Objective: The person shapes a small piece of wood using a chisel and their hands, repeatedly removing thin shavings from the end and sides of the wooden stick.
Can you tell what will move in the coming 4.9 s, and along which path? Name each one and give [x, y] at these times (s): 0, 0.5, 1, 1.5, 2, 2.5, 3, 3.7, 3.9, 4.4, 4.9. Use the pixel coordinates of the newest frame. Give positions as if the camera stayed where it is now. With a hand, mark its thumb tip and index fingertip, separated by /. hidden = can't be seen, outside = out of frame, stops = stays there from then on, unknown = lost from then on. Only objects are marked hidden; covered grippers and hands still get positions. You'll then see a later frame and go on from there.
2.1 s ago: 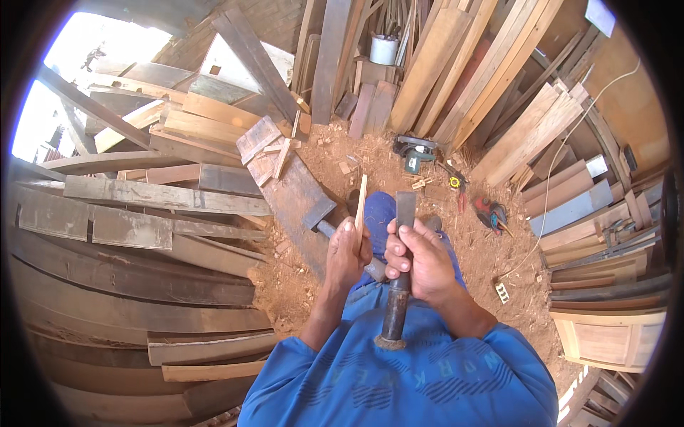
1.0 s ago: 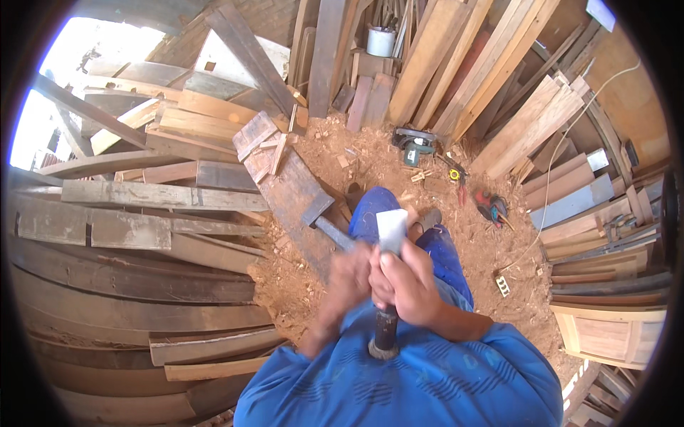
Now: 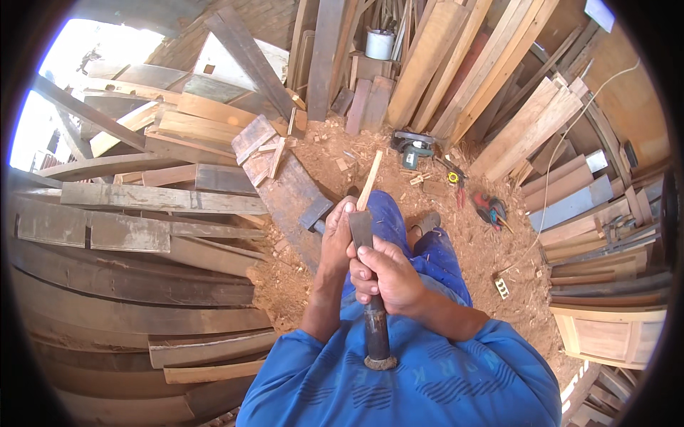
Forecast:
chisel with dark handle: [371, 289] [377, 296] [376, 289] [400, 285] [381, 291] [396, 275] [387, 286] [382, 281] [383, 290] [432, 255] [434, 239]
thin pale wooden stick: [366, 190] [363, 203] [362, 192] [370, 246] [374, 216] [357, 231] [377, 214] [365, 209] [375, 218] [368, 247] [400, 238]
left hand: [349, 204]/[363, 218] [355, 237]/[363, 239] [339, 211]/[359, 225] [355, 258]/[362, 273] [355, 235]/[367, 244] [339, 244]/[360, 255] [360, 238]/[372, 243] [353, 230]/[367, 231] [359, 241]/[372, 237] [363, 265]/[369, 264] [388, 254]/[396, 258]
right hand: [365, 245]/[355, 252] [368, 260]/[360, 269] [369, 248]/[361, 255] [402, 248]/[392, 256] [374, 254]/[366, 262] [396, 234]/[386, 242] [381, 250]/[373, 261] [377, 242]/[367, 249] [379, 253]/[370, 260] [432, 220]/[425, 224] [418, 212]/[418, 216]

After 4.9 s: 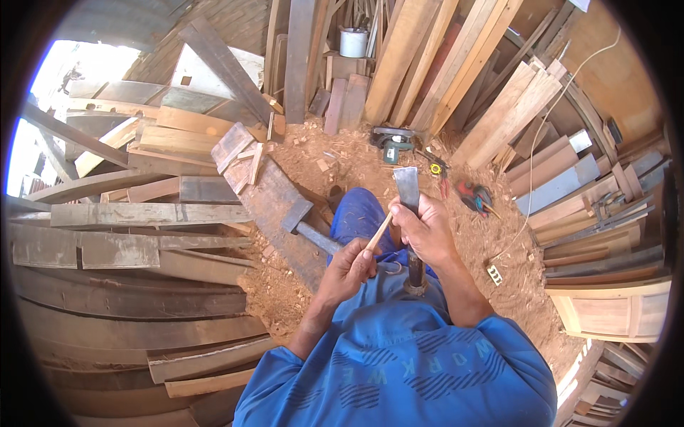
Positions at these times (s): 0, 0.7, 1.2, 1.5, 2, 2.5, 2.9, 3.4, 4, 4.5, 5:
chisel with dark handle: [411, 232] [394, 241] [369, 286] [378, 289] [362, 277] [383, 280] [389, 234] [368, 284] [390, 241] [401, 228] [403, 228]
thin pale wooden stick: [378, 234] [356, 204] [366, 210] [363, 233] [339, 191] [363, 252] [362, 239] [356, 213] [360, 233] [374, 235] [378, 233]
left hand: [368, 250]/[377, 253] [343, 220]/[362, 235] [345, 233]/[359, 243] [348, 257]/[355, 269] [325, 210]/[344, 222] [336, 258]/[347, 275] [349, 251]/[364, 262] [345, 236]/[356, 233] [358, 247]/[357, 240] [370, 250]/[373, 248] [369, 251]/[373, 252]
right hand: [393, 206]/[393, 210] [405, 198]/[390, 196] [363, 246]/[354, 258] [384, 239]/[373, 250] [354, 235]/[346, 242] [383, 240]/[372, 248] [375, 206]/[370, 209] [360, 244]/[350, 252] [377, 215]/[381, 215] [385, 208]/[389, 209] [394, 203]/[391, 207]

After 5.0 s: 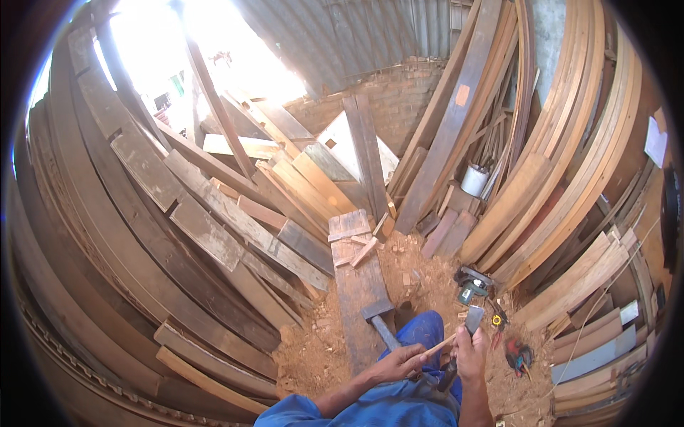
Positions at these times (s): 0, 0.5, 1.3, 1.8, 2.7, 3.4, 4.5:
chisel with dark handle: [460, 348] [441, 357] [401, 376] [421, 365] [419, 366] [453, 348] [396, 370]
thin pale wooden stick: [437, 347] [413, 301] [417, 305] [405, 308] [405, 303] [417, 344] [404, 302]
left hand: [424, 357]/[425, 360] [399, 315]/[411, 326] [398, 316]/[406, 330] [387, 318]/[399, 334] [389, 317]/[398, 333] [399, 351]/[404, 368] [387, 316]/[399, 324]
right hand: [462, 327]/[458, 330] [455, 328]/[449, 321] [403, 348]/[394, 348] [429, 335]/[421, 336] [426, 335]/[419, 336] [462, 326]/[456, 322] [404, 335]/[394, 337]

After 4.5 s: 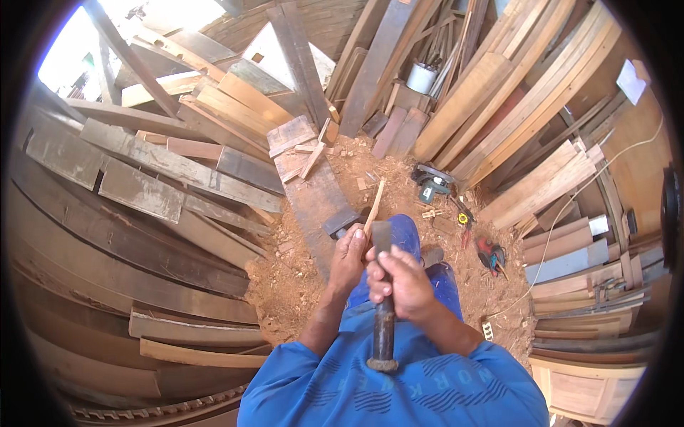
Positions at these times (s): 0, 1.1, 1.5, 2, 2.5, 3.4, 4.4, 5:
chisel with dark handle: [384, 296] [427, 266] [425, 265] [408, 298] [454, 283] [430, 269] [435, 270] [420, 277]
thin pale wooden stick: [374, 210] [383, 250] [401, 247] [396, 242] [390, 292] [406, 235] [396, 265] [405, 232]
left hand: [357, 230]/[373, 238] [367, 270]/[382, 282] [392, 261]/[399, 266] [388, 261]/[392, 255] [385, 300]/[385, 298] [391, 248]/[401, 262] [380, 273]/[391, 293] [392, 243]/[402, 251]
right hand: [384, 252]/[373, 255] [428, 234]/[419, 235] [438, 229]/[426, 227] [410, 259]/[398, 267] [463, 254]/[451, 258] [444, 233]/[431, 231] [436, 240]/[426, 241] [430, 238]/[420, 237]

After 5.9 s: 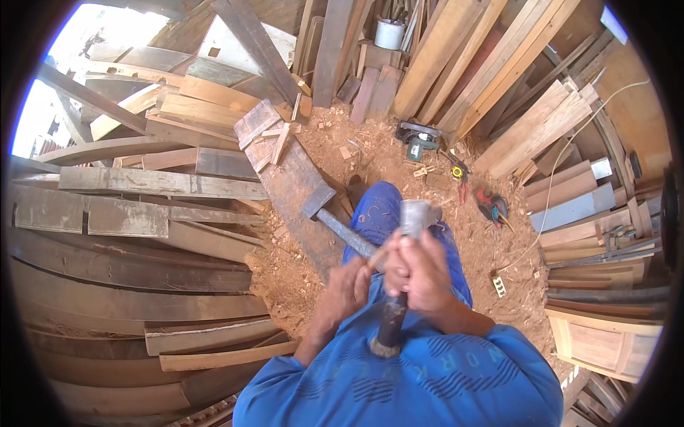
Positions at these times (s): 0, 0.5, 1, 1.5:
chisel with dark handle: [402, 279] [395, 270] [379, 292] [390, 288]
thin pale wooden stick: [377, 256] [367, 199] [367, 202] [371, 215]
left hand: [366, 270]/[367, 272] [349, 213]/[372, 223] [353, 224]/[364, 226] [364, 240]/[370, 239]
right hand: [409, 237]/[399, 244] [395, 225]/[386, 229] [371, 254]/[363, 259] [384, 248]/[374, 254]

